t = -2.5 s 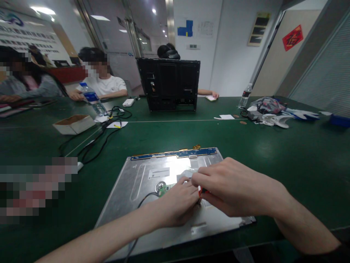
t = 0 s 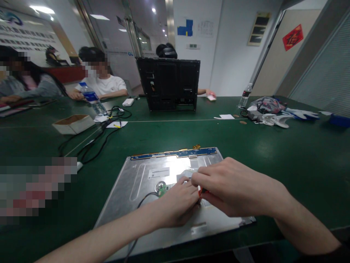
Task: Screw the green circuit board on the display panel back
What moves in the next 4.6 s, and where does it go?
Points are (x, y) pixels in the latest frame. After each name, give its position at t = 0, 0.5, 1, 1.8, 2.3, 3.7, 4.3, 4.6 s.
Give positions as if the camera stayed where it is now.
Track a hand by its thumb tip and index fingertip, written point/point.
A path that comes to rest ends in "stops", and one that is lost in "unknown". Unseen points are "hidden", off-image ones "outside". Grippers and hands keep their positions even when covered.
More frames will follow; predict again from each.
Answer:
silver display panel: (174, 192) (174, 192) (174, 192) (174, 192) (174, 192) (174, 192) (174, 192) (172, 199)
green circuit board: (164, 190) (164, 190) (163, 190) (163, 190) (164, 190) (164, 190) (309, 190) (309, 190)
orange-handled screwdriver: (201, 192) (202, 191) (203, 191) (202, 191) (202, 190) (211, 183) (232, 173) (221, 192)
left hand: (198, 205)/(203, 199) (197, 206)/(202, 201) (198, 205)/(203, 200) (198, 206)/(203, 200) (197, 207)/(202, 202) (195, 210)/(201, 203) (116, 206)/(118, 190) (106, 214)/(109, 200)
right hand: (206, 194)/(202, 193) (203, 194)/(200, 191) (205, 196)/(201, 192) (205, 197)/(203, 192) (206, 191)/(203, 190) (214, 185)/(213, 185) (233, 176)/(227, 173) (219, 193)/(215, 189)

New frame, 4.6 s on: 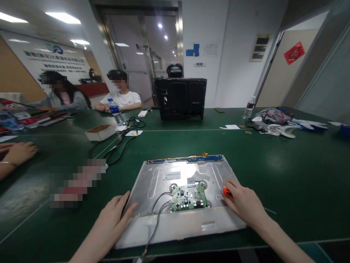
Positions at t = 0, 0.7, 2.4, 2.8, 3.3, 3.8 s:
silver display panel: (185, 197) (208, 191) (275, 178) (284, 176) (291, 174) (293, 175)
orange-handled screwdriver: (228, 193) (252, 186) (278, 166) (277, 168) (301, 179) hidden
left hand: (132, 205)/(132, 196) (160, 196)/(164, 189) (239, 191)/(230, 178) (253, 190)/(240, 176) (263, 192)/(247, 173) (264, 190)/(248, 172)
right hand: (226, 194)/(223, 191) (247, 185)/(250, 189) (270, 166)/(276, 171) (271, 169)/(272, 171) (293, 182)/(293, 182) unknown

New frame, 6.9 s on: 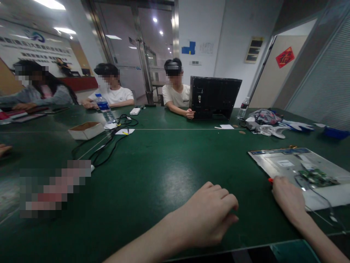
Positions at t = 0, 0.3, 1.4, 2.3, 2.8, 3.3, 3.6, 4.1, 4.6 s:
silver display panel: (302, 177) (273, 185) (226, 196) (180, 199) stops
orange-handled screwdriver: (272, 181) (227, 197) (207, 233) (230, 179) (218, 169) (216, 173) (213, 178) (210, 196) (211, 195)
left hand: (234, 222)/(235, 215) (214, 190)/(215, 188) (196, 175)/(194, 163) (154, 177)/(158, 172) (161, 184)/(162, 182) (161, 183)/(161, 184) (161, 187)/(160, 189) (157, 198)/(158, 200) (158, 203)/(161, 204)
right hand: (276, 184)/(271, 186) (236, 196)/(231, 200) (205, 230)/(201, 220) (225, 179)/(221, 175) (216, 170)/(216, 172) (214, 173)/(212, 176) (213, 181)/(208, 181) (209, 200)/(205, 198) (210, 200)/(209, 199)

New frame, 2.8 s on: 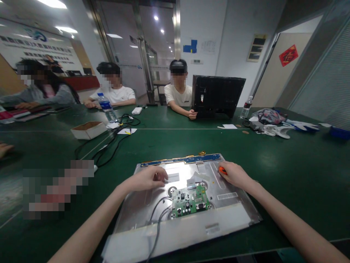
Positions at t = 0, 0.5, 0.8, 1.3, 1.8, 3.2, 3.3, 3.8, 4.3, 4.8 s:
green circuit board: (190, 201) (190, 201) (190, 201) (190, 201) (190, 201) (190, 201) (191, 201) (189, 194) (188, 190) (190, 201)
orange-handled screwdriver: (223, 170) (221, 174) (219, 180) (216, 197) (217, 197) (214, 190) (215, 199) (214, 196) (214, 192) (217, 200)
left hand: (165, 185)/(166, 183) (165, 184)/(165, 185) (166, 189)/(165, 190) (162, 200)/(163, 202) (163, 205)/(165, 206) (162, 196)/(168, 190) (162, 200)/(171, 194) (168, 196)/(175, 194) (171, 194)/(177, 192) (169, 200)/(178, 193)
right hand: (221, 171)/(220, 173) (219, 174)/(217, 177) (218, 182)/(213, 182) (215, 202)/(211, 200) (216, 202)/(215, 201) (213, 193)/(203, 185) (216, 200)/(203, 189) (208, 198)/(202, 191) (209, 193)/(202, 188) (212, 200)/(205, 193)

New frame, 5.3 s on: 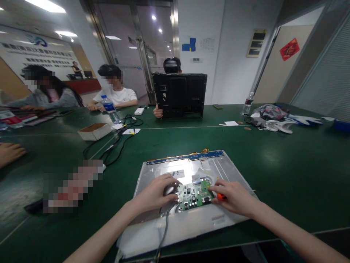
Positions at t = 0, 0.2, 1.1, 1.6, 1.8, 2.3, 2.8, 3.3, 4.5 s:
orange-handled screwdriver: (221, 197) (220, 196) (215, 162) (202, 154) (196, 153) (198, 158) (194, 152) (179, 158) (177, 163)
left hand: (177, 197)/(180, 188) (177, 197)/(180, 188) (174, 174)/(169, 175) (175, 177)/(174, 180) (177, 183)/(176, 184) (180, 188)/(179, 188) stops
right hand: (213, 201)/(207, 191) (214, 200)/(208, 191) (214, 148)/(207, 162) (203, 140)/(200, 151) (198, 140)/(194, 150) (199, 145)/(196, 155) (190, 145)/(194, 150) (171, 166)/(173, 159) (174, 170)/(173, 165)

